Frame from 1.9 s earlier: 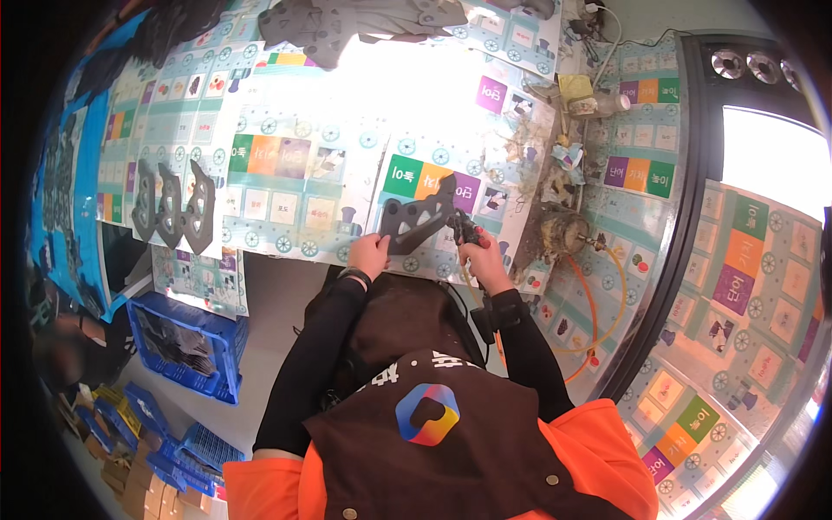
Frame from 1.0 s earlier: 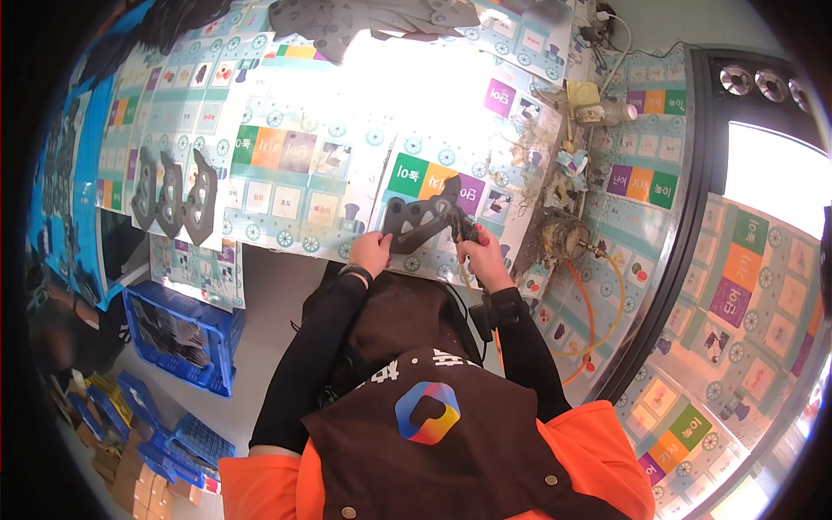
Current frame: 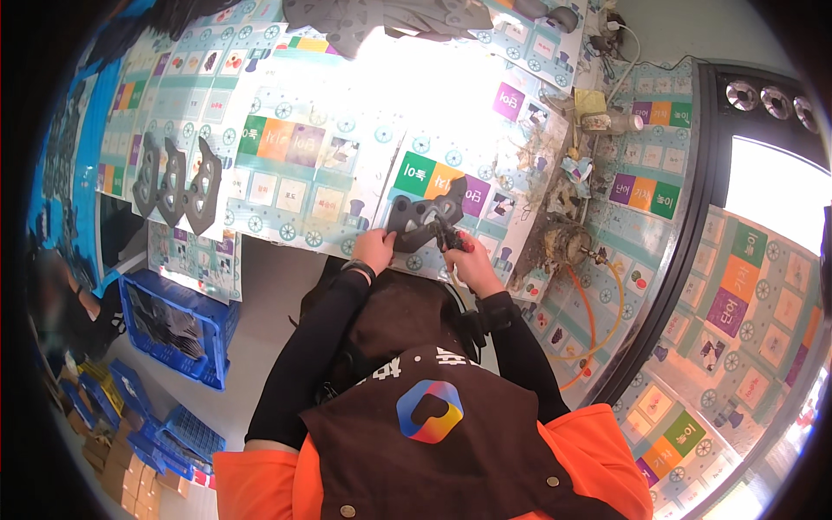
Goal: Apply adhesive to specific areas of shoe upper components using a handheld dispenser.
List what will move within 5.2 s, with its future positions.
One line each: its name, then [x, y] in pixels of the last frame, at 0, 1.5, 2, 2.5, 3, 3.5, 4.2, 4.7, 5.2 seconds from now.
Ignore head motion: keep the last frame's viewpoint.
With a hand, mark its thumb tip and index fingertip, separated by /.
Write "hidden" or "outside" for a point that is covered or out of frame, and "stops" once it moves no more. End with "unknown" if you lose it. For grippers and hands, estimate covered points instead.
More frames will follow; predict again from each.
black adhesive spray gun: [449, 238] [481, 239] [476, 239] [478, 255] [477, 252] [435, 258] [429, 253] [446, 249] [461, 242]
dark gray cutout shoe upper piece: [428, 218] [395, 180] [165, 96] [166, 102] stops
dark gray cutout shoe upper piece: hidden hidden hidden [360, 32] [414, 204] [425, 224] stops
left hand: [394, 233]/[389, 247] [367, 196]/[366, 200] [162, 126]/[152, 138] [352, 48]/[360, 61] [379, 217]/[380, 219] [394, 237]/[386, 248] stops
right hand: [450, 256]/[447, 248] [484, 263]/[474, 243] [480, 264]/[470, 245] [475, 283]/[470, 259] [478, 277]/[472, 261] [438, 276]/[439, 270] [437, 274]/[432, 267] [447, 267]/[444, 262] [462, 261]/[458, 255]

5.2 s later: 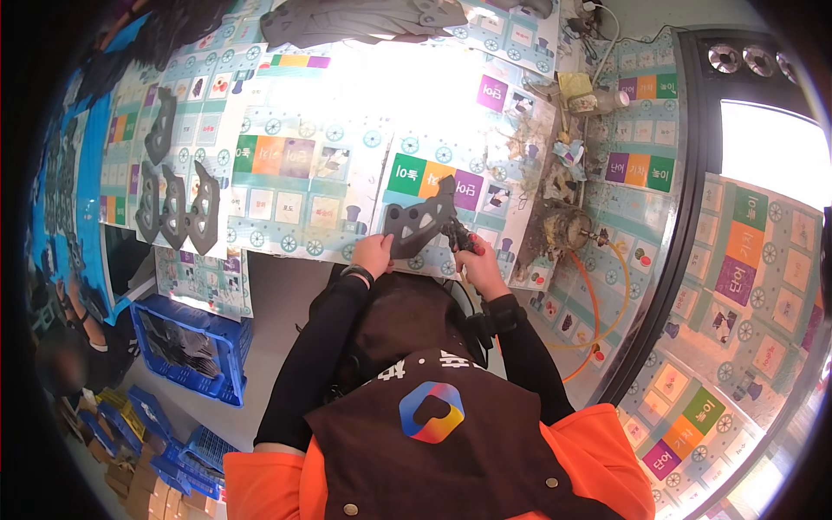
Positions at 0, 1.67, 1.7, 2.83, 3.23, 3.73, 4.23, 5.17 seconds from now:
black adhesive spray gun: [459, 237] [454, 225] [453, 225] [432, 239] [429, 244] [491, 223] [482, 229] [472, 239]
dark gray cutout shoe upper piece: [421, 221] [422, 221] [421, 221] [422, 221] [415, 219] [256, 137] [178, 137] [180, 139]
left hand: [392, 234]/[390, 251] [392, 236]/[388, 250] [392, 236]/[388, 251] [389, 228]/[390, 252] [388, 229]/[384, 249] [242, 171]/[244, 170] [200, 141]/[194, 155] [356, 210]/[362, 216]
right hand: [462, 256]/[457, 250] [459, 245]/[455, 240] [459, 245]/[455, 239] [437, 254]/[433, 249] [435, 261]/[430, 253] [499, 244]/[488, 230] [486, 253]/[477, 237] [477, 266]/[470, 245]

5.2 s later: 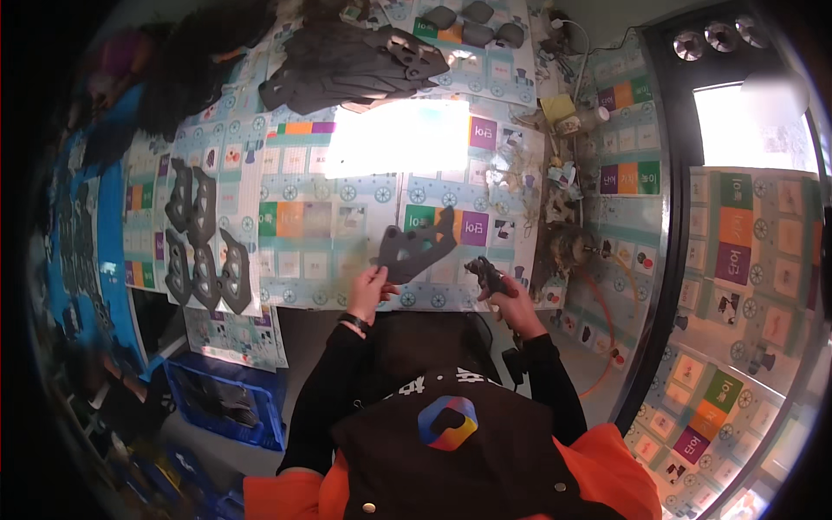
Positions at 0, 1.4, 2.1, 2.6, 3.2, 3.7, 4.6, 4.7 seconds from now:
black adhesive spray gun: [487, 276] [451, 292] [469, 282] [479, 273] [487, 264] [481, 268] [470, 276] [470, 276]
dark gray cutout shoe upper piece: [417, 248] [443, 267] stops
left hand: [380, 264]/[386, 269] [417, 286]/[415, 303] stops
right hand: [495, 300]/[486, 282] [461, 307]/[457, 303] [475, 297]/[471, 293] [484, 291]/[479, 287] [490, 282]/[487, 276] [485, 285]/[482, 279] [476, 291]/[471, 286] [475, 292]/[471, 287]

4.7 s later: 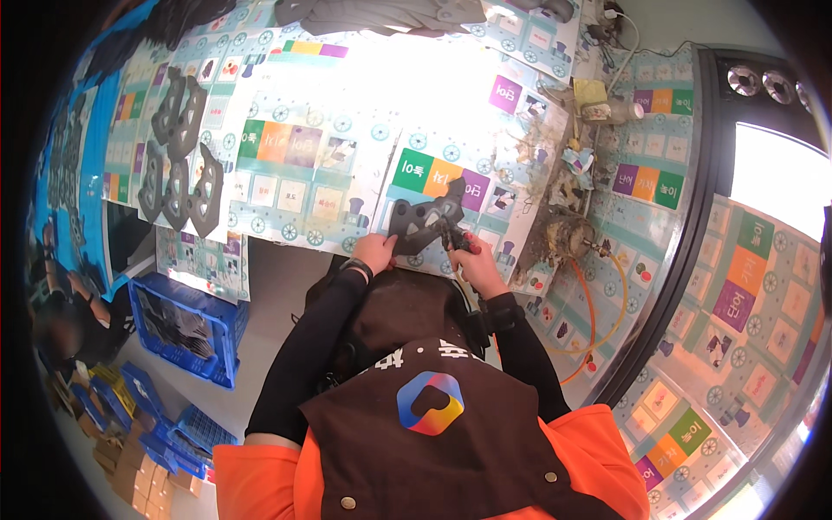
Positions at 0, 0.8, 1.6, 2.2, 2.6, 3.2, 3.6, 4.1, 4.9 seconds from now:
black adhesive spray gun: [455, 237] [444, 238] [488, 231] [481, 229] [488, 263] [485, 278] [487, 275] [480, 271] [448, 256]
dark gray cutout shoe upper piece: [426, 221] [428, 221] [414, 206] [222, 118] [214, 122] stops
dark gray cutout shoe upper piece: hidden hidden hidden hidden hidden [321, 13] [334, 18] [310, 12] [431, 218]
left hand: [396, 236]/[392, 255] [396, 233]/[393, 255] [381, 213]/[379, 217] [225, 145]/[212, 154] [300, 19]/[291, 38] [299, 14]/[285, 27] [308, 23]/[303, 30] [290, 23]/[291, 25] [397, 235]/[393, 252]
right hand: [457, 255]/[454, 249] [445, 257]/[443, 250] [489, 253]/[481, 235] [479, 251]/[472, 233] [487, 291]/[483, 268] [481, 301]/[480, 279] [481, 297]/[481, 277] [477, 295]/[475, 272] [451, 275]/[447, 262]

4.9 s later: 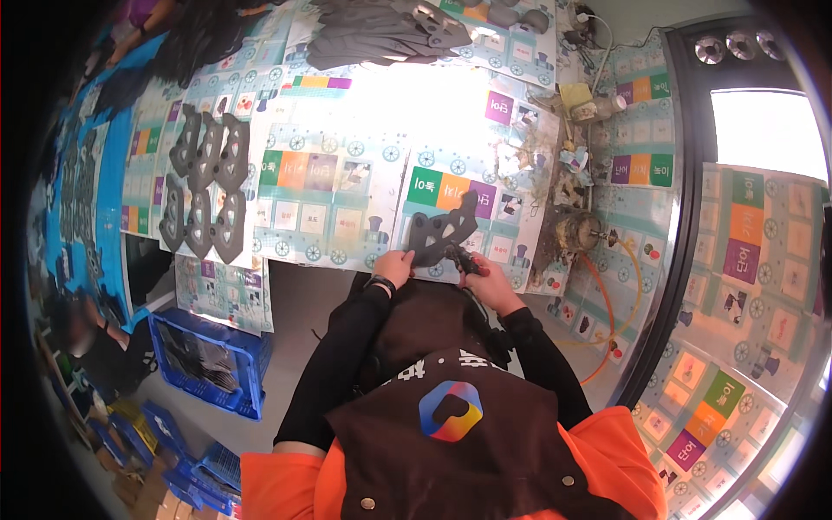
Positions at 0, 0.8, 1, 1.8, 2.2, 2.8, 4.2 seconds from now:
black adhesive spray gun: [464, 261] [450, 259] [448, 259] [471, 249] [483, 242] [491, 230] [472, 237]
right hand: [469, 278]/[464, 267] [456, 274]/[454, 268] [454, 275]/[451, 269] [475, 266]/[471, 261] [484, 260]/[481, 252] [491, 249]/[489, 241] [476, 255]/[472, 249]

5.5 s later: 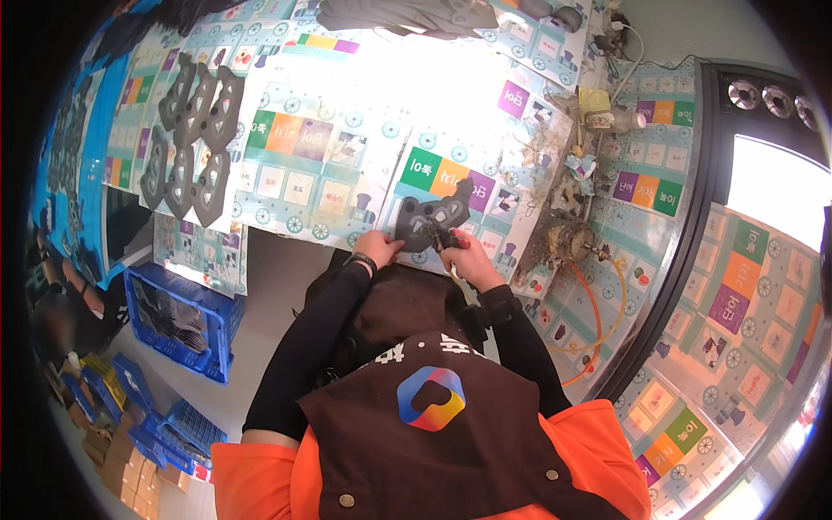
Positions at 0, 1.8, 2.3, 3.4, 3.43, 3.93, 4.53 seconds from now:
black adhesive spray gun: [443, 238] [501, 250] [498, 280] [495, 239] [498, 242] [459, 259] [439, 248]
dark gray cutout shoe upper piece: [433, 218] [222, 37] [214, 39] stops
dark gray cutout shoe upper piece: hidden hidden [391, 15] [415, 196] [419, 197] [439, 224] [431, 217]
left hand: [402, 243]/[393, 255] [245, 46]/[254, 47] outside/[362, 1] [378, 211]/[384, 210] [383, 215]/[388, 213] [404, 230]/[404, 238] [401, 233]/[394, 248]
right hand: [447, 255]/[444, 250] [495, 270]/[490, 252] [492, 304]/[492, 283] [500, 263]/[493, 247] [501, 266]/[494, 250] [462, 277]/[459, 269] [443, 268]/[444, 261]

